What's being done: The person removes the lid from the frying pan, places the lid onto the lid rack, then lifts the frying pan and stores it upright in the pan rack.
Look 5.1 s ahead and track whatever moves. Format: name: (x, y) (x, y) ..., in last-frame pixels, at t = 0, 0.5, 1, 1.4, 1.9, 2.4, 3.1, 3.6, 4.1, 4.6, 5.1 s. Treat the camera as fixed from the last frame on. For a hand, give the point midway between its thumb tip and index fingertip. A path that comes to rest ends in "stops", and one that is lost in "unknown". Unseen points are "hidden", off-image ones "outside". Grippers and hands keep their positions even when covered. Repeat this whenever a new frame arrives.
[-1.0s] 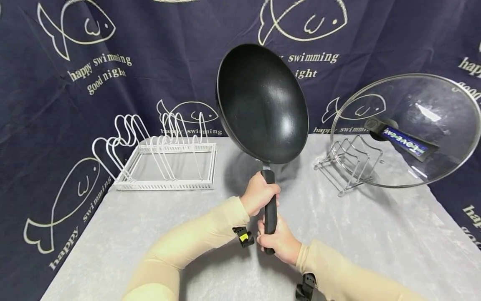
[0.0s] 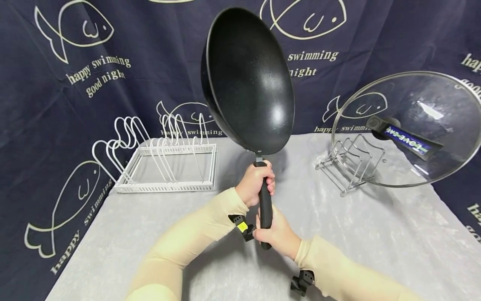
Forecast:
black frying pan: (249, 84) (250, 75) (245, 69) (234, 64) (217, 61) (201, 56) (183, 53) (171, 56) (165, 62) (161, 63) (167, 64)
left hand: (276, 175) (276, 174) (268, 168) (261, 164) (248, 161) (239, 150) (224, 149) (215, 157) (207, 160) (202, 162) (204, 166)
right hand: (261, 226) (258, 205) (250, 206) (244, 205) (233, 204) (224, 195) (213, 199) (205, 206) (194, 207) (188, 210) (191, 213)

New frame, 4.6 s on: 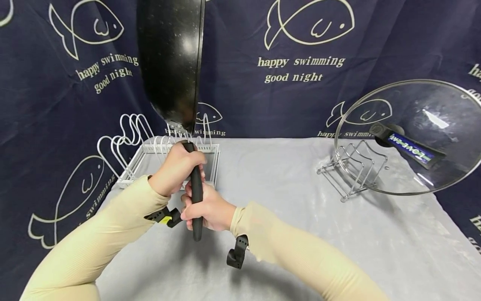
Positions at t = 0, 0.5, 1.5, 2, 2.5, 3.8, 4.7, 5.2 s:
black frying pan: (171, 64) (176, 65) (180, 73) (179, 81) (180, 86) (193, 100) (193, 114) (195, 119)
left hand: (206, 161) (208, 166) (209, 171) (208, 175) (206, 178) (209, 186) (206, 197) (207, 199)
right hand: (191, 208) (194, 212) (195, 213) (196, 215) (194, 216) (194, 221) (190, 232) (191, 234)

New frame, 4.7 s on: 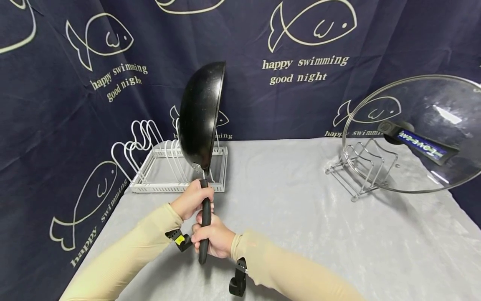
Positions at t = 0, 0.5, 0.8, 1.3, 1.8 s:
black frying pan: (201, 118) (202, 122) (202, 129) (202, 134) (200, 134)

